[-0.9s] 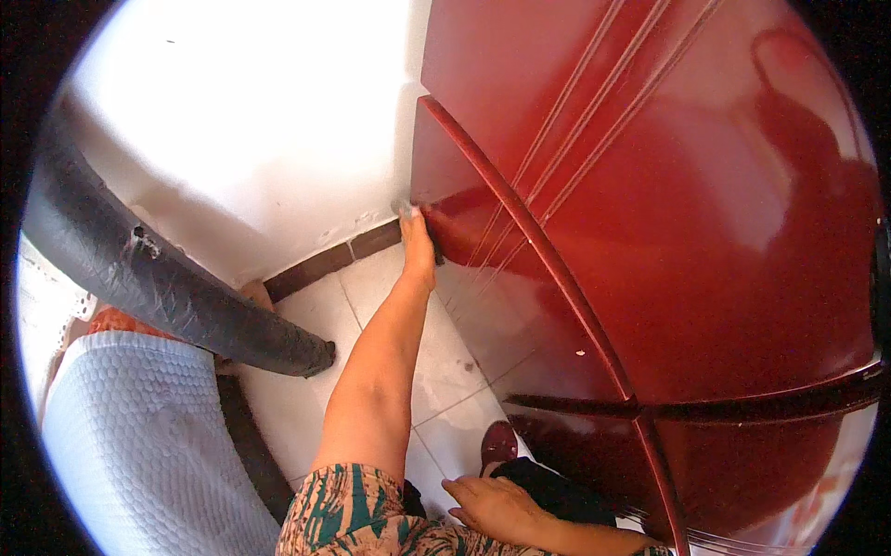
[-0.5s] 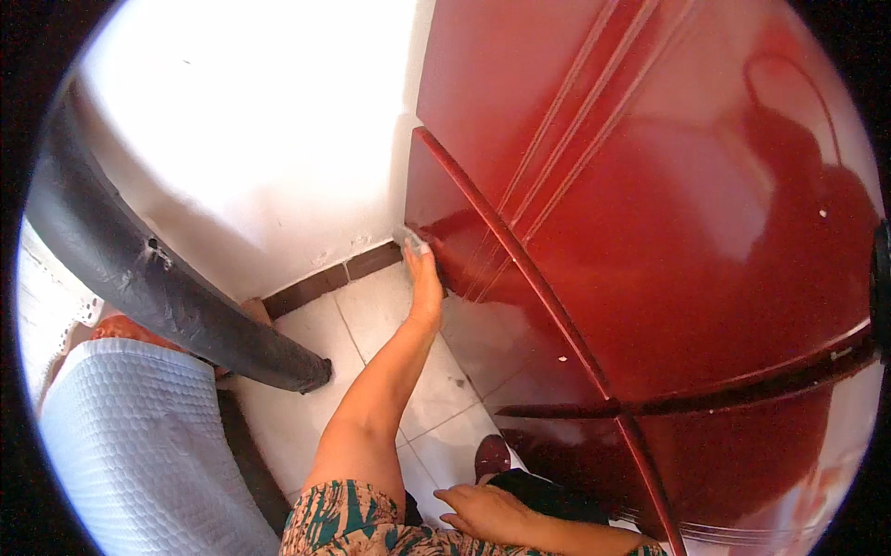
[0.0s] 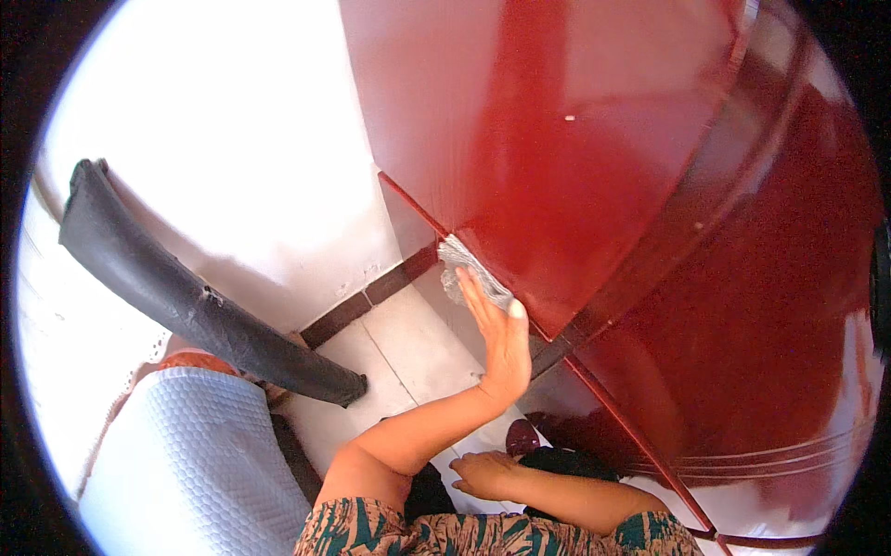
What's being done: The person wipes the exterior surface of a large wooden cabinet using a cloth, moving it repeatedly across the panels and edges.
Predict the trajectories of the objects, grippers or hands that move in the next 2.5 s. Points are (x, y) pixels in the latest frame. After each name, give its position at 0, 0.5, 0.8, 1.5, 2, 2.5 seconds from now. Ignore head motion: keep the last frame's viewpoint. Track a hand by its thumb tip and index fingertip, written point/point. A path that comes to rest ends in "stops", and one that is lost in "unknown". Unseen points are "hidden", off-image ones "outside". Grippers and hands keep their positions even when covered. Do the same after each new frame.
grey cleaning cloth: (469, 272) (521, 336) (483, 322) (497, 343) (486, 333) (489, 373)
left hand: (513, 303)/(465, 271) (561, 378)/(514, 333) (502, 333)/(469, 310) (517, 354)/(494, 341) (518, 347)/(483, 337) (486, 359)/(505, 363)
right hand: (455, 487)/(457, 471) (441, 479)/(436, 466) (449, 490)/(436, 477) (444, 494)/(428, 481) (445, 501)/(433, 487) (468, 509)/(460, 499)

